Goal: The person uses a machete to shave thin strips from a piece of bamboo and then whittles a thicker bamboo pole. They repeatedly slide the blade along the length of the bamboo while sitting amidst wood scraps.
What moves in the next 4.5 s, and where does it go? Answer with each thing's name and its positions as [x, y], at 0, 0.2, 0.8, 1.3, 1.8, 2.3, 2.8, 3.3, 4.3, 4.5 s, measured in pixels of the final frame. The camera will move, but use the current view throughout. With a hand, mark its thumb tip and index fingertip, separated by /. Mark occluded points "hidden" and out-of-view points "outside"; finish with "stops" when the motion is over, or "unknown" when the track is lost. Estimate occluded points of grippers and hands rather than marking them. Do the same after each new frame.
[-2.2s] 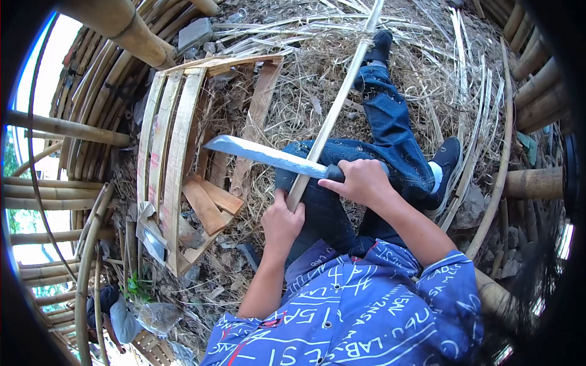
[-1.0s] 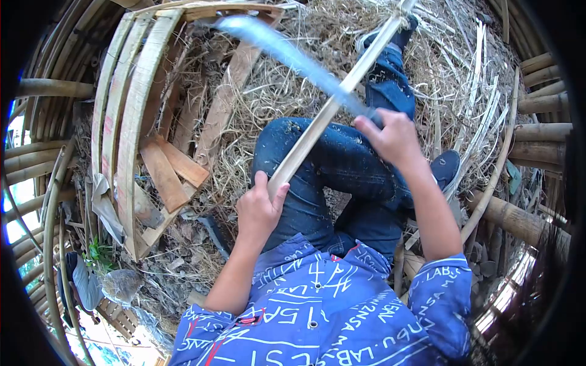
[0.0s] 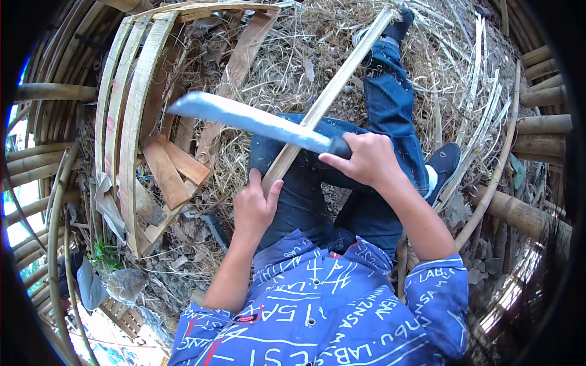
machete with black handle: [270, 125] [299, 78] [284, 106] [330, 50] [381, 19] [268, 117] [277, 89] [255, 142] [313, 39] [293, 53]
long split bamboo strip: [335, 86] [335, 83] [339, 82] [349, 71] [356, 70] [349, 71] [333, 54] [311, 55] [325, 41] [323, 30]
left hand: [281, 178]/[261, 179] [282, 177]/[261, 179] [281, 178]/[262, 179] [283, 176]/[263, 177] [280, 177]/[262, 178] [281, 176]/[261, 177] [282, 172]/[263, 175] [277, 168]/[257, 166] [279, 170]/[262, 174] [279, 171]/[261, 173]
right hand: [321, 156]/[351, 149] [347, 117]/[373, 119] [335, 136]/[364, 130] [364, 96]/[379, 108] [396, 52]/[407, 75] [325, 149]/[353, 143] [329, 133]/[356, 127] [313, 155]/[343, 138] [346, 83]/[370, 92] [334, 101]/[357, 106]

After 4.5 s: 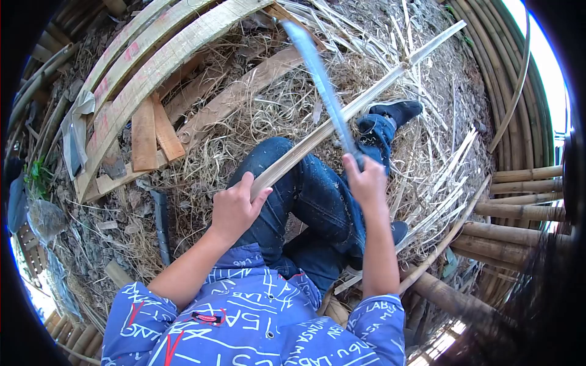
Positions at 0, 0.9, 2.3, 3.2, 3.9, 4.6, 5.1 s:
machete with black handle: [330, 99] [279, 137] [300, 118] [320, 100] [292, 135] [315, 106] [370, 87]
long split bamboo strip: [366, 98] [373, 96] [380, 88] [372, 83] [381, 92] [372, 95] [386, 89]
right hand: [342, 153]/[352, 164] [314, 177]/[337, 178] [330, 162]/[349, 166] [346, 145]/[361, 151] [323, 180]/[346, 181] [339, 160]/[351, 166] [368, 134]/[372, 149]

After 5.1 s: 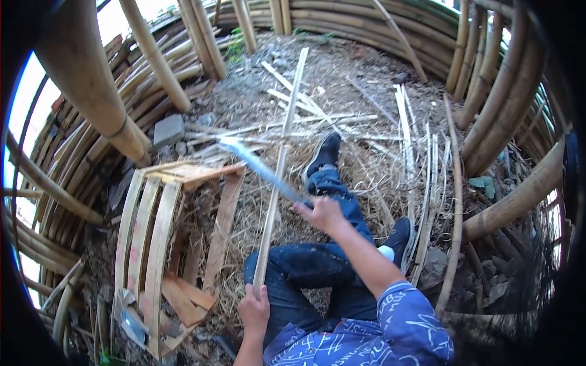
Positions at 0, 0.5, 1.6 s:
machete with black handle: [271, 177] [249, 244] [350, 222]
left hand: [265, 284]/[256, 289] [271, 289]/[252, 290] [270, 326]/[279, 318]
right hand: [294, 205]/[314, 206] [284, 268]/[306, 261] [364, 282]/[372, 283]

